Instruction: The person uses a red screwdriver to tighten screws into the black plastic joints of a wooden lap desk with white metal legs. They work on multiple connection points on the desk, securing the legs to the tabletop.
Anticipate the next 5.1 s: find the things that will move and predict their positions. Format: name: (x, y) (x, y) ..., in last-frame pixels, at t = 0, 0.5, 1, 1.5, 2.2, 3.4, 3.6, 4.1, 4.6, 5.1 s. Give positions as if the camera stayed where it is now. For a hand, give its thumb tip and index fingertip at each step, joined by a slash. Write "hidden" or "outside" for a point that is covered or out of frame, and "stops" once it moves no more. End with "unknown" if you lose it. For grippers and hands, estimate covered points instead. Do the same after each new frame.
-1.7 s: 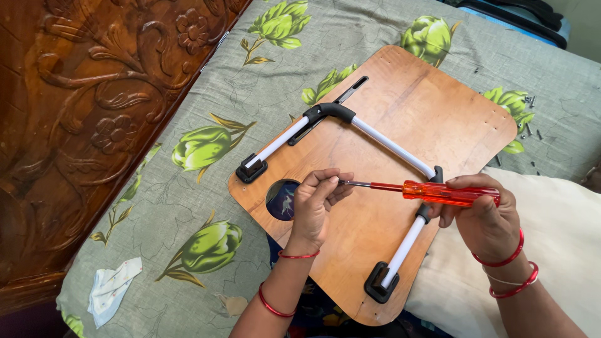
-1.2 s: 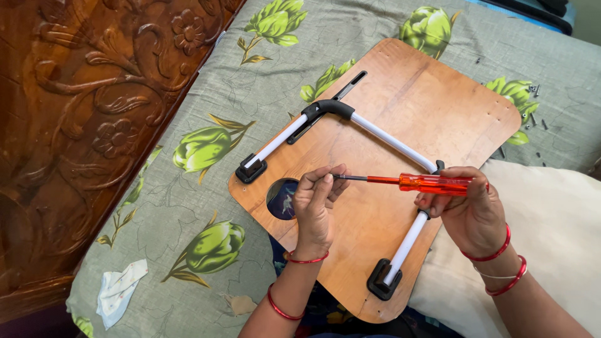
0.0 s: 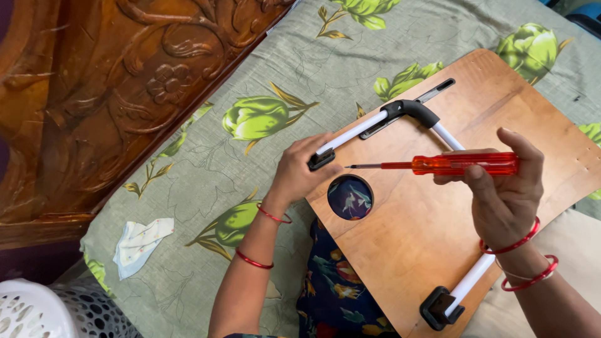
red screwdriver: (432, 165) (412, 160) (430, 157) (513, 208) (495, 221) (449, 189) (456, 197) (498, 197) (532, 192) (535, 191)
wooden lap desk top: (460, 192) (451, 187) (446, 189) (462, 181) (469, 174) (462, 157) (455, 159) stops
white metal leg frame with black joints: (454, 144) (447, 138) (443, 137) (488, 153) (522, 158) (522, 158) (522, 158) (522, 158) (564, 175) (529, 139)
small metal screw: (347, 166) (331, 167) (343, 174) (420, 202) (415, 209) (377, 181) (379, 192) (410, 180) (461, 152) (468, 151)
left hand: (337, 168)/(328, 137) (326, 175)/(317, 146) (326, 183)/(320, 160) (329, 160)/(324, 139) (428, 269)/(419, 234) (356, 173)/(348, 152) (386, 249)/(378, 209) (423, 269)/(412, 232) (500, 261)/(522, 226) (493, 246)/(481, 227)
right hand: (477, 168)/(499, 139) (453, 160)/(469, 131) (486, 142)/(489, 130) (579, 207)/(579, 199) (547, 225)/(550, 213) (499, 190)/(499, 180) (509, 198)/(506, 190) (563, 202)/(557, 198) (593, 209)/(580, 201) (598, 212)/(584, 203)

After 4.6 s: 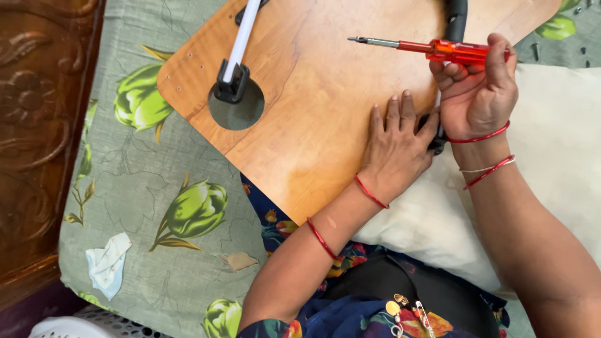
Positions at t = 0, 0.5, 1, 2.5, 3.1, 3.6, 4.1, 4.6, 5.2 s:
red screwdriver: (441, 51) (443, 49) (373, 102) (362, 139) (365, 138) (381, 173) (336, 202) (335, 207) (332, 212)
white metal leg frame with black joints: (454, 19) outside (373, 28) (380, 32) (367, 35) (358, 44) (353, 47) (355, 44) (364, 46)
small metal screw: (351, 38) (356, 34) (290, 129) (287, 168) (289, 167) (307, 216) hidden hidden hidden
left hand: (430, 146)/(438, 100) (422, 131)/(404, 116) (349, 215)/(336, 189) (339, 220)/(320, 203) (337, 222)/(317, 205) stops
right hand: (508, 43)/(495, 38) (513, 44)/(499, 39) (424, 83)/(424, 74) (409, 120)/(410, 103) (413, 116)/(412, 104) (420, 162)/(430, 115) (351, 217)/(338, 177) (377, 226)/(342, 184) (359, 232)/(334, 206)

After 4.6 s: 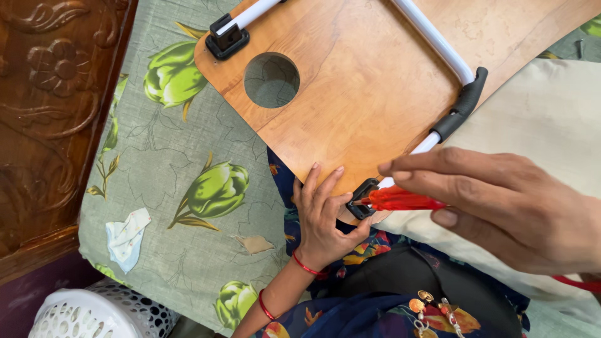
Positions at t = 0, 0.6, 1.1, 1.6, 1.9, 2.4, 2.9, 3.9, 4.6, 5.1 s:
red screwdriver: (391, 199) (389, 204) (398, 198) (392, 210) (401, 206) (387, 201) (385, 212) (365, 225) (382, 187) (372, 164)
wooden lap desk top: (387, 42) (387, 42) (387, 42) (387, 42) (387, 42) (387, 42) (387, 42) (397, 38) (382, 15) (374, 0)
white metal leg frame with black joints: (424, 28) (430, 31) (433, 30) (429, 25) (430, 22) (429, 23) (431, 20) (426, 39) (409, 9) outside
left hand: (366, 217)/(348, 197) (366, 217)/(348, 197) (365, 215)/(348, 194) (371, 215)/(346, 194) (373, 220)/(347, 191) (369, 216)/(346, 191) (367, 211)/(345, 192) (363, 220)/(337, 179) (241, 106)/(247, 109) (237, 80)/(246, 85)
right hand: (434, 222)/(404, 174) (416, 226)/(394, 197) (418, 236)/(387, 206) (421, 241)/(373, 214) (392, 256)/(378, 220) (403, 247)/(380, 221) (415, 257)/(385, 229) (403, 235)/(381, 226) (410, 216)/(380, 207) (411, 167)/(386, 159)

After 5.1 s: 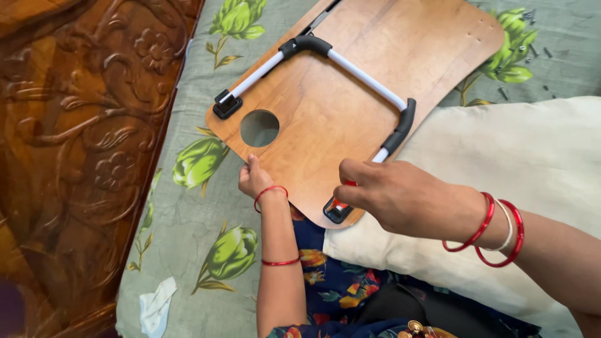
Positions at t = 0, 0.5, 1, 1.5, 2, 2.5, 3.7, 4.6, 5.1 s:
red screwdriver: (342, 201) (346, 198) hidden hidden hidden (353, 205) (567, 37) (426, 8) (405, 13)
wooden lap desk top: (349, 89) (357, 86) (350, 91) (363, 98) (363, 98) (363, 98) (360, 70) (368, 36) (369, 35)
white metal leg frame with black joints: (367, 79) (375, 76) (366, 82) (379, 91) (379, 91) (379, 91) (385, 59) (393, 34) (383, 38)
left hand: (250, 154)/(257, 157) (265, 162)/(260, 151) (251, 156)/(232, 155) (268, 194)/(323, 172) (300, 192)/(347, 178) (306, 186)/(357, 176) (411, 149)/(408, 112) (401, 113)/(398, 91) (409, 107)/(405, 79)
right hand: (373, 201)/(351, 195) (369, 204)/(358, 193) (353, 225)/(347, 217) (354, 235)/(338, 228) (359, 235)/(355, 227) (373, 204)/(365, 197) (590, 39)/(587, 37) (453, 21)/(448, 15) (435, 22)/(428, 16)

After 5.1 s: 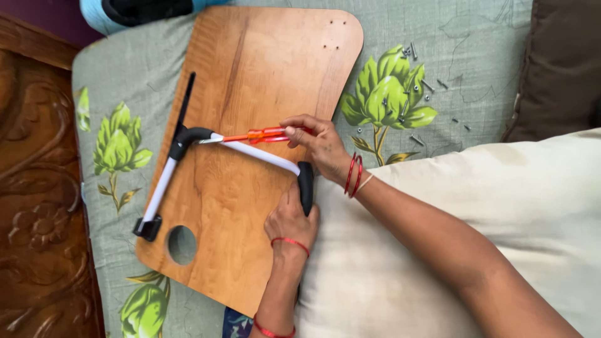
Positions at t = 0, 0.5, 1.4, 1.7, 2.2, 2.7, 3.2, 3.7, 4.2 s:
red screwdriver: (257, 136) (388, 69) (410, 76) (426, 57) (270, 234) (273, 251) (269, 268) (283, 265) (278, 267)
wooden lap desk top: (249, 150) (251, 157) (256, 146) (252, 156) (239, 190) stops
white metal leg frame with black joints: (258, 154) (258, 158) (253, 156) (253, 157) (239, 189) stops
small metal screw: hidden hidden (372, 49) (373, 12) (221, 266) (239, 271) (237, 290) (247, 291) (240, 291)
left hand: (315, 206)/(298, 181) (317, 187)/(317, 157) (316, 182)/(305, 138) (317, 180)/(294, 157) (201, 288)/(222, 258) (236, 268)/(244, 260) (239, 280)/(240, 263) (243, 283)/(248, 265) (238, 283)/(238, 261)
right hand: (288, 131)/(282, 125) (415, 78)/(413, 73) (430, 82)/(428, 79) (456, 69)/(454, 67) (293, 208)/(287, 211) (292, 233)/(287, 236) (288, 255)/(284, 254) (296, 259)/(293, 252) (293, 260)/(290, 253)

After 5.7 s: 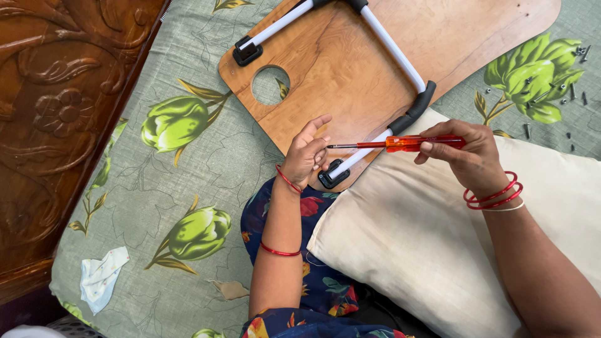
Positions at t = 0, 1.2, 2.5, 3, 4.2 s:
red screwdriver: (396, 144) (397, 145) (396, 146) (394, 138) (402, 230)
wooden lap desk top: (383, 52) (383, 52) (383, 52) (383, 52) (355, 9)
white metal leg frame with black joints: (392, 49) (392, 49) (392, 49) (392, 49) outside
small metal screw: (327, 146) (326, 146) (326, 143) (326, 133) hidden
left hand: (328, 138)/(331, 118) (325, 136)/(330, 115) (327, 135)/(330, 116) (314, 127)/(303, 112) (256, 82)/(261, 91)
right hand: (426, 146)/(424, 141) (425, 148)/(422, 144) (422, 152)/(420, 148) (425, 134)/(421, 134) (394, 252)/(397, 251)

